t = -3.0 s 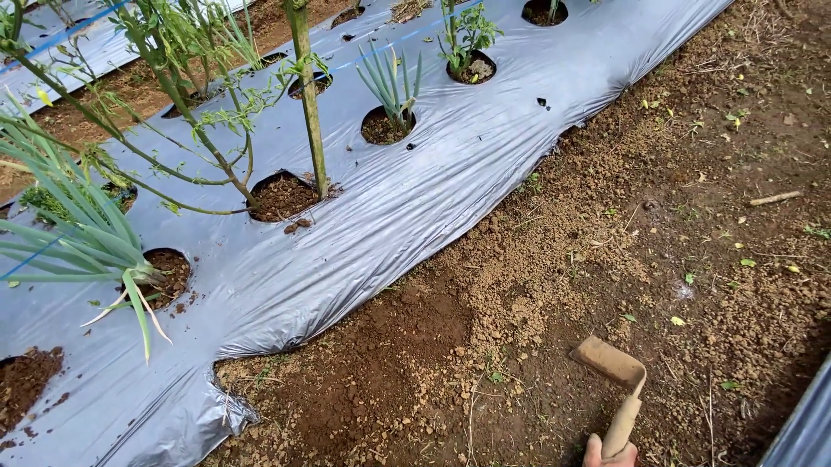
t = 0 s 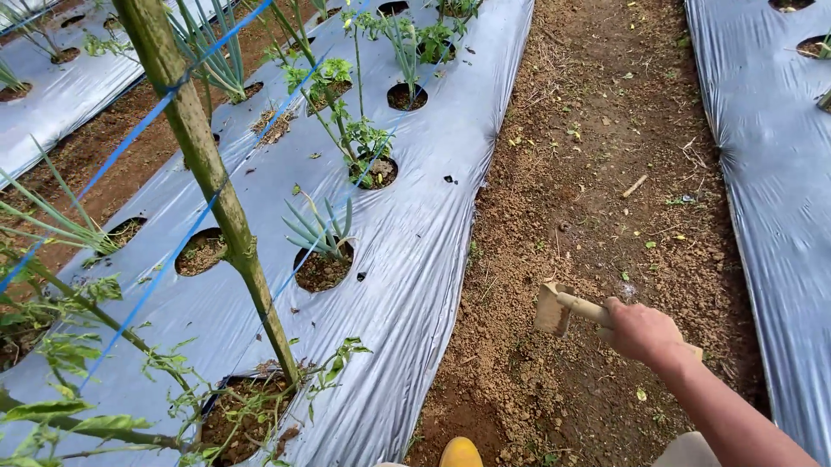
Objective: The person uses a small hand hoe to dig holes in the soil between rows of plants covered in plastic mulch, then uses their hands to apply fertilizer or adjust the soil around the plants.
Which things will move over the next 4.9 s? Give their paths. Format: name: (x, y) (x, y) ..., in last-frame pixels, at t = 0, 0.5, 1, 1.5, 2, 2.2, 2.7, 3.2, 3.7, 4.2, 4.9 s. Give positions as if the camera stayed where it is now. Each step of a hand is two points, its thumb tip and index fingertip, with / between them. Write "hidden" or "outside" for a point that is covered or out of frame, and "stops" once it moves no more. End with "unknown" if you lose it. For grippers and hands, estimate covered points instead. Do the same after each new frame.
small hand hoe with wooden handle: (578, 306) (534, 352) (547, 387) (547, 346) (539, 277) (532, 281) (519, 323) (526, 348) (511, 274) (527, 287) (515, 280)
right hand: (599, 336)/(610, 321) (532, 396)/(542, 388) (547, 425)/(538, 441) (539, 380)/(533, 399) (529, 298)/(525, 314) (521, 304)/(516, 319) (515, 352)/(510, 371) (514, 394)/(517, 399) (490, 303)/(490, 311) (503, 316)/(502, 320) (495, 316)/(494, 319)

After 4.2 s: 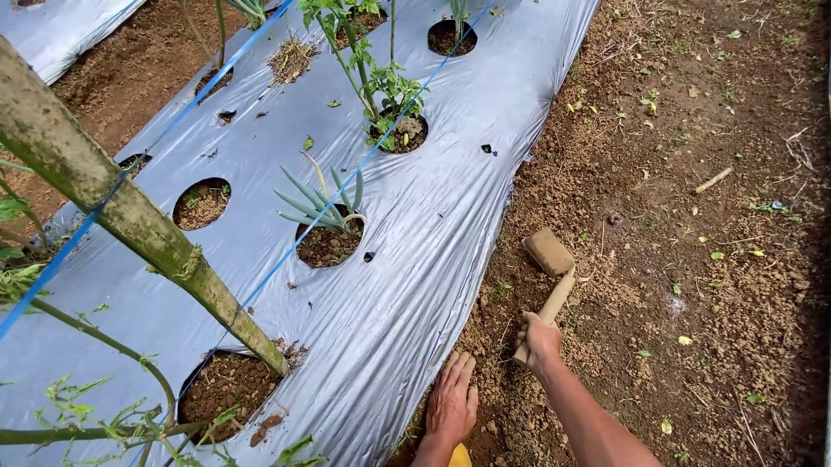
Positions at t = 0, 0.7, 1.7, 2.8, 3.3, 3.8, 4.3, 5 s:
small hand hoe with wooden handle: (560, 291) (546, 279) (543, 305) (531, 356) (537, 366) (551, 315) (540, 379) (560, 311)
left hand: (474, 388)/(471, 359) (475, 389)/(472, 359) (466, 387)/(469, 361) (465, 386)/(466, 358) (476, 389)/(472, 358) (490, 405)/(483, 372) (492, 397)/(487, 369) (494, 402)/(490, 371)
right hand: (525, 318)/(523, 323) (516, 316)/(515, 319) (515, 345)/(516, 349) (530, 408)/(527, 402) (557, 423)/(554, 405) (532, 364)/(538, 360) (527, 439)/(529, 434) (542, 357)/(548, 364)

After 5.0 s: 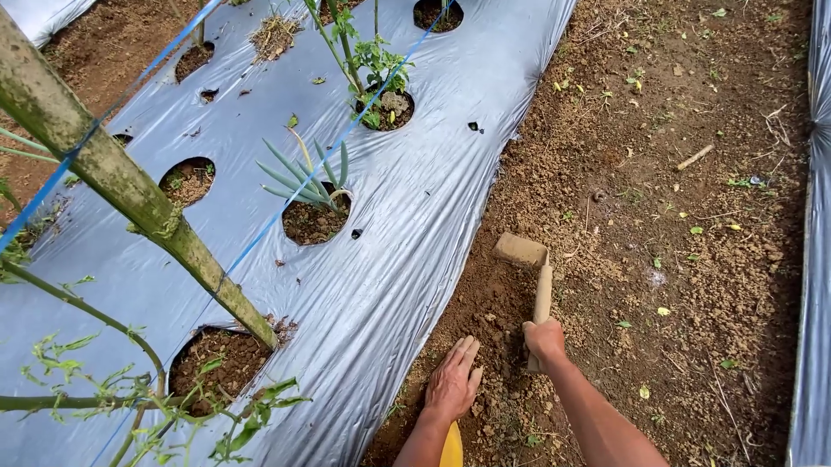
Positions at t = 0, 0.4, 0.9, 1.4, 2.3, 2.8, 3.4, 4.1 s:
small hand hoe with wooden handle: (544, 283) (531, 337) (512, 324) (513, 324) (510, 342) (500, 343) (508, 361) (518, 320)
left hand: (480, 370)/(476, 342) (482, 369)/(477, 344) (480, 371)/(476, 350) (480, 370)/(477, 352) (478, 378)/(473, 359) (479, 381)/(475, 364) (482, 381)/(479, 382) (481, 384)/(475, 366)
right hand: (526, 327)/(532, 334) (528, 395)/(532, 391) (508, 377)/(511, 373) (505, 380)/(506, 375) (529, 400)/(525, 386) (520, 399)/(515, 379) (549, 407)/(541, 387) (530, 377)/(532, 368)

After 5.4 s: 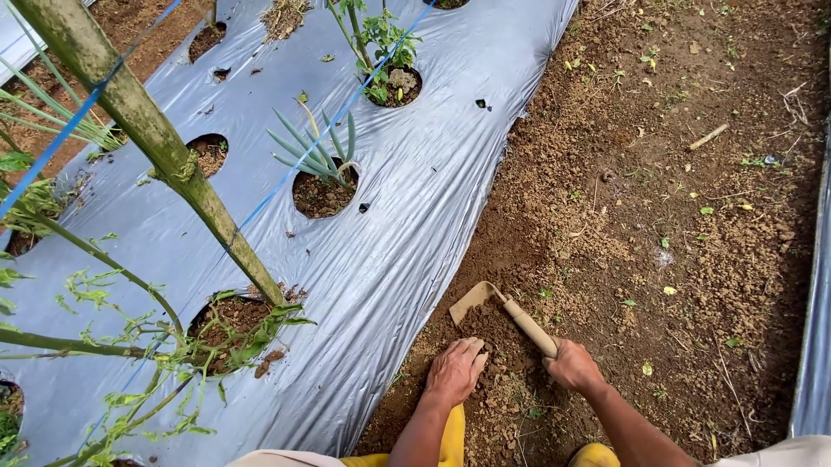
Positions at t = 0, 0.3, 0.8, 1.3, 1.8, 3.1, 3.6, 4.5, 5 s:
small hand hoe with wooden handle: (518, 315) (511, 303) (515, 304) (502, 318) (539, 277) (614, 311) (603, 316) stops
handful of brown soil: hidden hidden hidden hidden hidden (511, 335) (511, 335) (497, 325) (488, 322)
left hand: (484, 355)/(479, 340) (486, 356)/(482, 341) (486, 359)/(483, 344) (486, 361)/(484, 346) (485, 354)/(474, 327) (480, 319)/(465, 296) (494, 317)/(474, 292) (493, 313)/(489, 307) (479, 308)/(470, 308)
right hand: (543, 362)/(539, 351) (534, 354)/(532, 337) (538, 354)/(535, 344) (534, 360)/(528, 344) (530, 330)/(534, 326) (577, 344)/(585, 355) (531, 311)/(539, 295) (506, 311)/(503, 311) (496, 310)/(499, 307)

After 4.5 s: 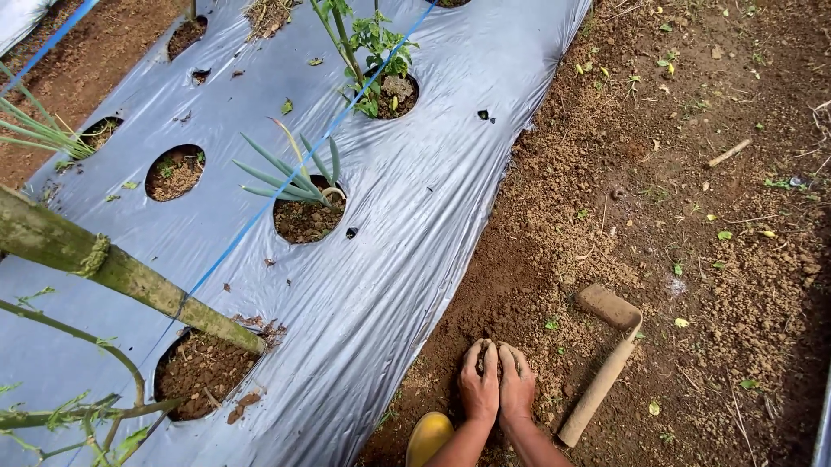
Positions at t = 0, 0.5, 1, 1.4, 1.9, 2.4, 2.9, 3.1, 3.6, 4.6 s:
handful of brown soil: (495, 359) (484, 361) (461, 358) (429, 342) (365, 301) (287, 223) (293, 227) (298, 225) (274, 209) (274, 209)
left hand: (491, 350)/(486, 341) (474, 349)/(465, 345) (453, 341)/(444, 332) (426, 327)/(415, 319) (362, 289)/(360, 281) (267, 209)/(265, 217) (269, 228)/(266, 215) (305, 237)/(288, 228) (319, 241)/(305, 231) (284, 241)/(287, 248)
right hand: (505, 349)/(501, 346) (493, 349)/(497, 342) (473, 342)/(476, 331) (440, 328)/(442, 314) (382, 282)/(385, 275) (301, 191)/(328, 199) (331, 220)/(335, 221) (347, 207)/(351, 209) (324, 178)/(310, 166) (306, 231)/(302, 212)

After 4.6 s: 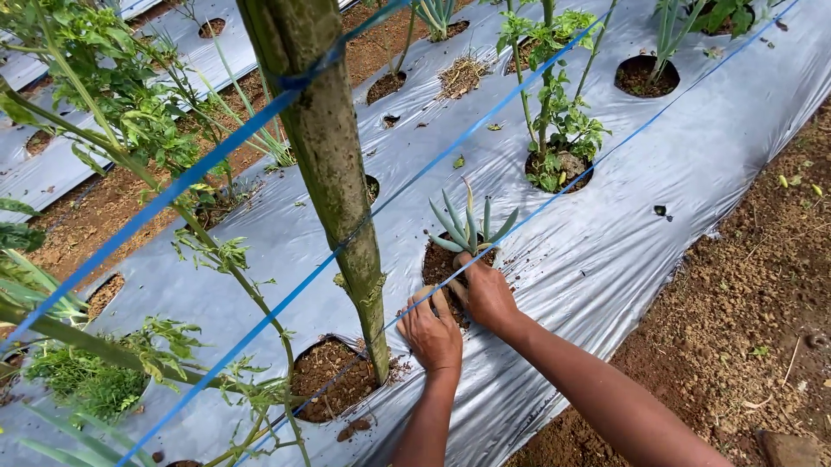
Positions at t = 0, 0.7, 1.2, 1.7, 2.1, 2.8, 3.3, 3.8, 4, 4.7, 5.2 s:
left hand: (436, 289)/(432, 294) (431, 292)/(429, 291) (421, 295)/(428, 291) (449, 292)/(448, 289) (478, 298)/(477, 276) (483, 298)/(481, 272) stops
right hand: (455, 284)/(456, 265) (454, 289)/(459, 282) (455, 324)/(457, 318) (459, 288)/(456, 286) (481, 251)/(484, 244) (489, 269)/(494, 271) (523, 267)/(519, 271) (503, 267)/(503, 273) (500, 259)/(495, 258) (470, 228)/(466, 227) (495, 273)/(497, 270)

